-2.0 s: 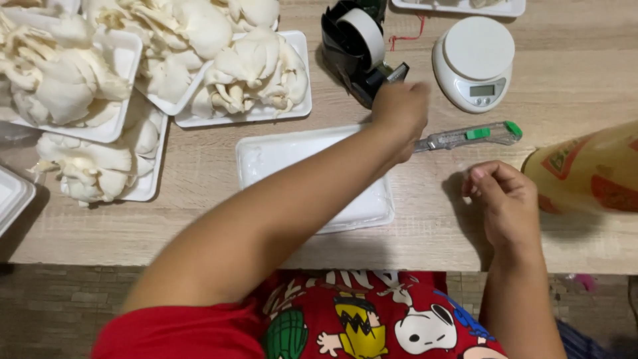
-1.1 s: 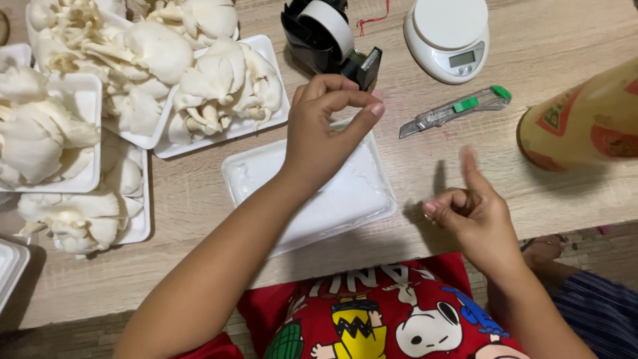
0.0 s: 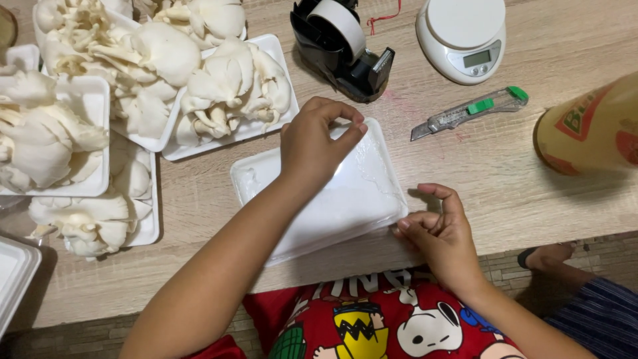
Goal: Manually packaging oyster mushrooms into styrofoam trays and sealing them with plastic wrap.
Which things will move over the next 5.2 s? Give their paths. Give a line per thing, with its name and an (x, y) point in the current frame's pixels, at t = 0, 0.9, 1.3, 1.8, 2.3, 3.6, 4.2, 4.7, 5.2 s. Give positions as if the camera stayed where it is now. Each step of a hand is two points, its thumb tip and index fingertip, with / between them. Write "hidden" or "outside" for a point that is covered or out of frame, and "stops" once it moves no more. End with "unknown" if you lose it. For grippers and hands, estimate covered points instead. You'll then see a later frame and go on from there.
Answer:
black dispenser with clear tape: (341, 48) (341, 48) (341, 48) (341, 48) (328, 44) (334, 40) (333, 56) stops
clear tape strip: hidden hidden hidden hidden hidden (425, 110) (426, 106) (431, 113) (460, 99)
left hand: (358, 129)/(360, 126) (352, 132)/(351, 115) (353, 133)/(317, 81) (353, 115)/(347, 97) (386, 87)/(374, 82) (380, 84)/(370, 81) (392, 65)/(397, 85) (418, 65)/(412, 80) (420, 54)/(415, 60)
right hand: (402, 222)/(420, 189) (404, 201)/(394, 187) (391, 211)/(388, 198) (400, 214)/(390, 201) (383, 47)/(390, 39) (468, 144)/(460, 152) (461, 140)/(453, 145) (453, 139)/(443, 145) (477, 137)/(471, 133)

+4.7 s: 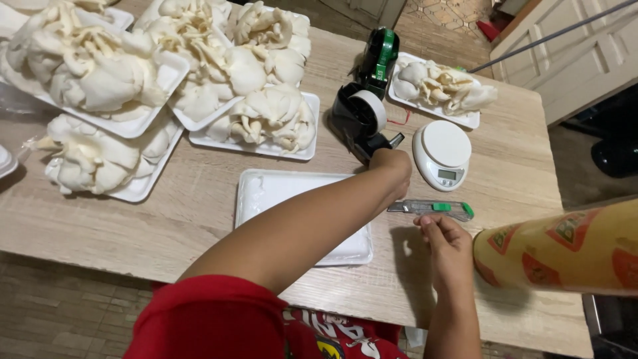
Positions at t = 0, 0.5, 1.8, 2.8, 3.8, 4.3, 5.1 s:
clear tape strip: (413, 194) (435, 193) (265, 220) (259, 219) (258, 218) hidden hidden
left hand: (413, 159)/(405, 168) (417, 152)/(411, 156) (257, 175)/(260, 171) (262, 185)/(263, 178) (264, 170)/(262, 157) (265, 165)/(262, 160) (264, 196)/(262, 185)
right hand: (425, 217)/(416, 219) (440, 224)/(436, 220) (284, 299)/(273, 275) (271, 304)/(261, 272) (268, 312)/(262, 273) (280, 297)/(262, 275) (375, 216)/(372, 208)

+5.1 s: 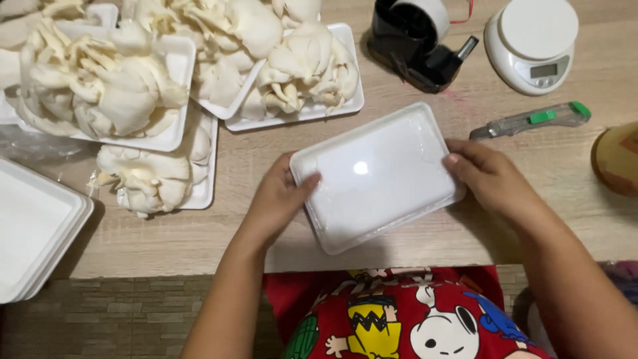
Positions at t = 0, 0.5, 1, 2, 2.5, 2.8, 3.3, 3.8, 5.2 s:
plastic-wrapped foam tray of oyster mushrooms: (377, 177) (388, 183) (375, 189) (374, 190) (381, 190) (385, 189) (389, 187) (384, 198) (384, 198)
black dispenser with clear tape: (417, 42) (417, 42) (417, 42) (417, 42) (417, 42) (417, 42) (417, 42) (417, 39) (383, 7)
black dispenser with green tape: outside outside outside outside outside outside outside outside (447, 17)
left hand: (317, 172)/(311, 158) (350, 234)/(362, 225) (298, 182)/(289, 158) (374, 131)/(379, 121) (405, 123)/(405, 126) (420, 131)/(414, 130) (413, 122)/(410, 127) (406, 118)/(404, 120) (427, 82)/(406, 56)
right hand: (451, 157)/(444, 146) (458, 182)/(466, 128) (443, 138)/(435, 122) (430, 120)/(422, 118) (433, 130)/(424, 129) (433, 130)/(424, 130) (434, 129)/(424, 129) (449, 81)/(458, 52) (450, 64)/(450, 48)

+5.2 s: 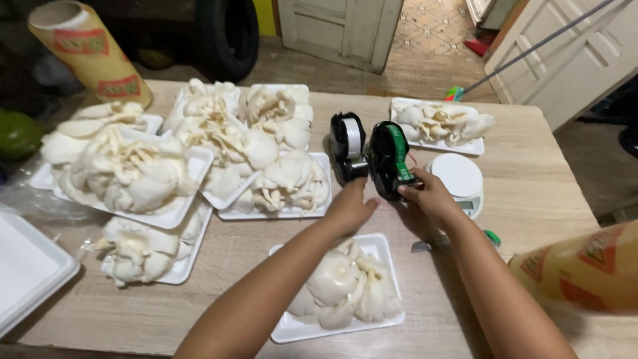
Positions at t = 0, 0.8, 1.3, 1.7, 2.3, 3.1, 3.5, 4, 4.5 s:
black dispenser with clear tape: (349, 148) (349, 180) stops
black dispenser with green tape: (391, 160) (385, 161) (386, 159) (382, 192) stops
green printed tape strip: hidden (418, 199) (425, 234) (425, 237) (407, 261) (342, 284) (340, 282) (341, 279) (335, 277)
left hand: (378, 199)/(365, 179) (398, 191)/(394, 188) (394, 189)/(389, 180) (407, 181)/(402, 191) (387, 197)/(388, 199) (329, 242)/(315, 231) (328, 242)/(316, 230) (330, 244)/(321, 229) (326, 243)/(314, 231)
right hand: (398, 188)/(399, 178) (429, 222)/(428, 227) (453, 301)/(449, 307) (450, 300)/(447, 306) (437, 357)/(424, 348) outside outside/(360, 358) (372, 349)/(358, 346) (360, 335)/(354, 344)

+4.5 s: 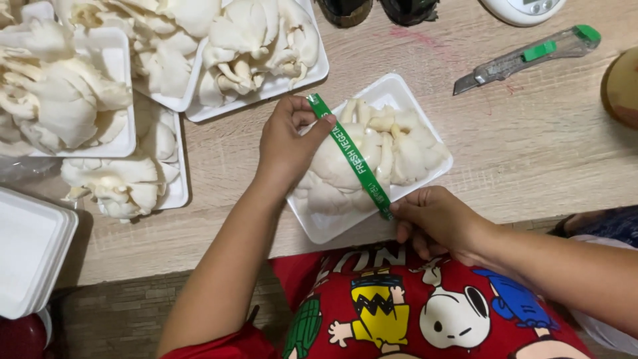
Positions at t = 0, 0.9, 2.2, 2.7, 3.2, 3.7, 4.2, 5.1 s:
plastic-wrapped foam tray of oyster mushrooms: (367, 158) (362, 158) (374, 184) (369, 179) (363, 125) outside outside outside
Bliss plastic wrap roll: (623, 88) (623, 88) (623, 88) (623, 88) (623, 88) (623, 88) (623, 88) outside
green printed tape strip: (352, 157) (353, 160) (367, 206) (373, 181) (378, 145) outside outside outside
left hand: (329, 119)/(311, 107) (317, 113)/(296, 98) (273, 178)/(346, 155) (325, 192)/(351, 159) (328, 182)/(348, 135) (397, 174)/(401, 144) (409, 156)/(426, 155) (421, 175)/(426, 164)
right hand: (394, 210)/(389, 220) (394, 210)/(386, 220) (439, 207)/(420, 196) (435, 176)/(423, 178) (505, 165)/(414, 158) outside outside outside

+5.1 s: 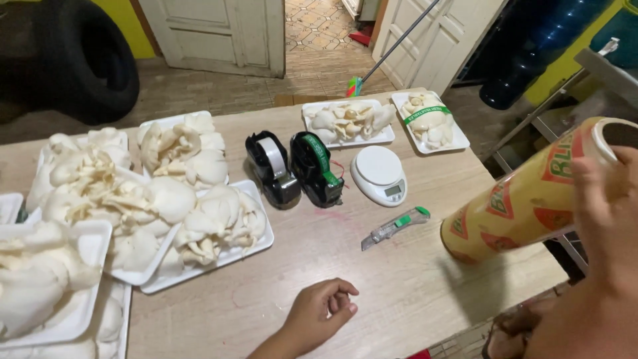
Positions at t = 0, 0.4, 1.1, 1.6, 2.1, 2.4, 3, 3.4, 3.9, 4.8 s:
Bliss plastic wrap roll: (533, 197) (516, 251) (322, 296) (326, 337) (324, 327) (321, 331) (324, 335) (325, 342) (327, 347) (324, 350)
green and clear utility knife: (396, 227) (396, 227) (396, 227) (389, 224) (407, 219) stops
left hand: (354, 307)/(356, 297) (397, 337)/(366, 272) outside outside/(212, 344) outside/(217, 339) outside/(207, 358) (208, 358)/(205, 357) outside (202, 351)/(191, 345) (300, 350)/(303, 349)
right hand: (569, 167)/(605, 161) (572, 205)/(556, 183) (416, 296)/(409, 273) (407, 238)/(399, 224) (397, 248)/(386, 233) (403, 267)/(388, 255) (384, 286)/(376, 279) (390, 293)/(399, 298) (398, 280)/(404, 286) (397, 268)/(401, 272)

